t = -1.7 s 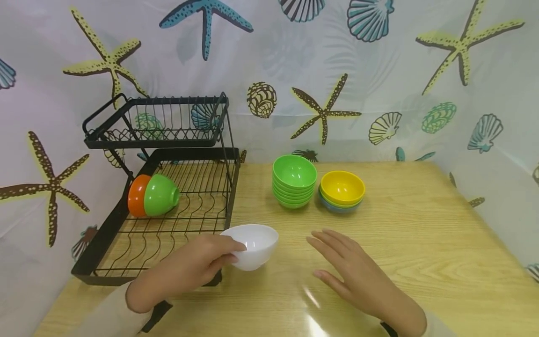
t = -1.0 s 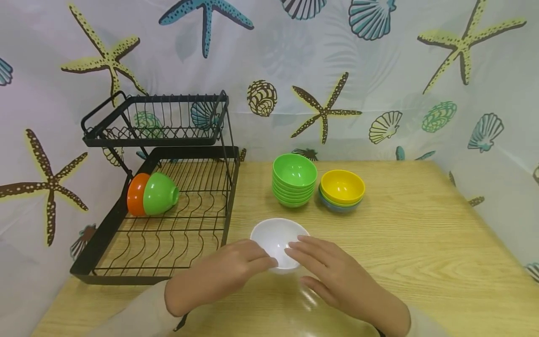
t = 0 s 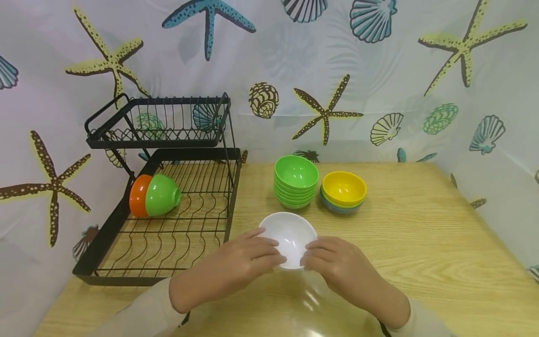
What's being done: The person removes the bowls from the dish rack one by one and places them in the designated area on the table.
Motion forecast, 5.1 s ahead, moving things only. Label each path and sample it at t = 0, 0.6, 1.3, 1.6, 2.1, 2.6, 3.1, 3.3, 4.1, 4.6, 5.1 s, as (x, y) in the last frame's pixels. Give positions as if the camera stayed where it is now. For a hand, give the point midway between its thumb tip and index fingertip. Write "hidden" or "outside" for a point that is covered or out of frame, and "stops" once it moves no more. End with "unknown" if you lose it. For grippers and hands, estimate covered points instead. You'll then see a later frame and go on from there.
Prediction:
white bowl: (287, 240) (305, 183) (300, 168) stops
left hand: (278, 259) (246, 217) (200, 196) (199, 197) (200, 200) (200, 201) (196, 186) (193, 181) (167, 184) (166, 189) (166, 191)
right hand: (308, 258) (316, 208) (311, 185) (307, 186) (301, 186) (306, 187) (309, 214) (310, 220) (313, 244) (313, 246) (313, 249)

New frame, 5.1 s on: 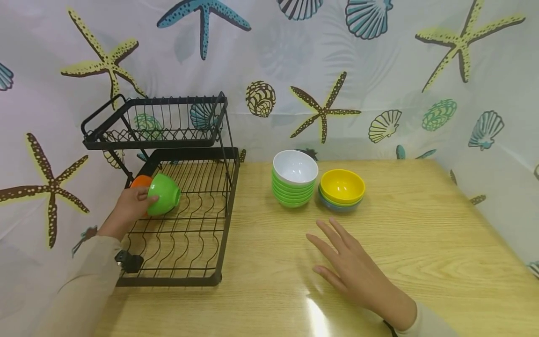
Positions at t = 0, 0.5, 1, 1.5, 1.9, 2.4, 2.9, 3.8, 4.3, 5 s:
green bowl: (164, 195) (167, 193) (174, 190) (188, 193) (208, 199) (246, 230) (269, 243) (281, 248) (280, 246) (301, 199)
left hand: (164, 191) (166, 189) (174, 186) (186, 191) (203, 201) (238, 236) (261, 257) (271, 269) (273, 263) (231, 214)
right hand: (310, 247) (311, 249) (311, 249) (310, 249) (307, 248) (300, 244) (296, 249) (300, 268) (298, 266) (311, 224)

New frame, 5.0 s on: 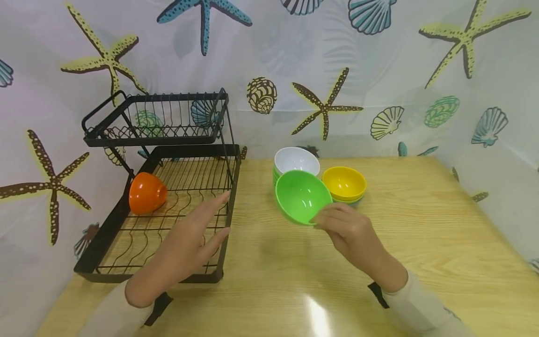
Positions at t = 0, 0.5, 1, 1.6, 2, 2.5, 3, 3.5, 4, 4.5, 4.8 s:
green bowl: (303, 197) (307, 158) (298, 162) stops
left hand: (233, 211) (217, 207) (217, 210) (219, 214) (219, 215) (221, 217) (222, 216) (210, 205) (156, 176) (148, 184) (152, 186)
right hand: (313, 222) (315, 177) (303, 175) (302, 178) (302, 179) (302, 192) (303, 210) (305, 227) (308, 233) (307, 238) (308, 239)

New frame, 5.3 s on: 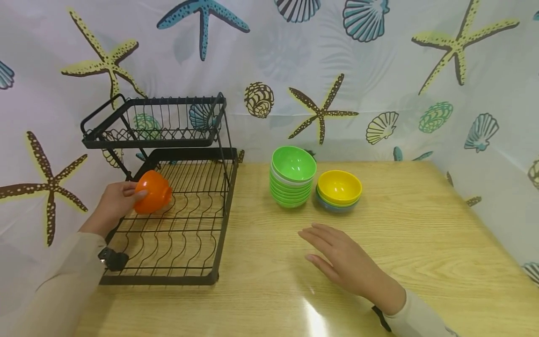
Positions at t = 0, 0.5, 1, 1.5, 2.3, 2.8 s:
orange bowl: (153, 193) (165, 197) (217, 219) (260, 235) (285, 211) (297, 160)
left hand: (155, 187) (165, 192) (210, 222) (251, 248) (261, 235) (253, 232)
right hand: (303, 241) (302, 240) (294, 237) (280, 244) (302, 235) (304, 180)

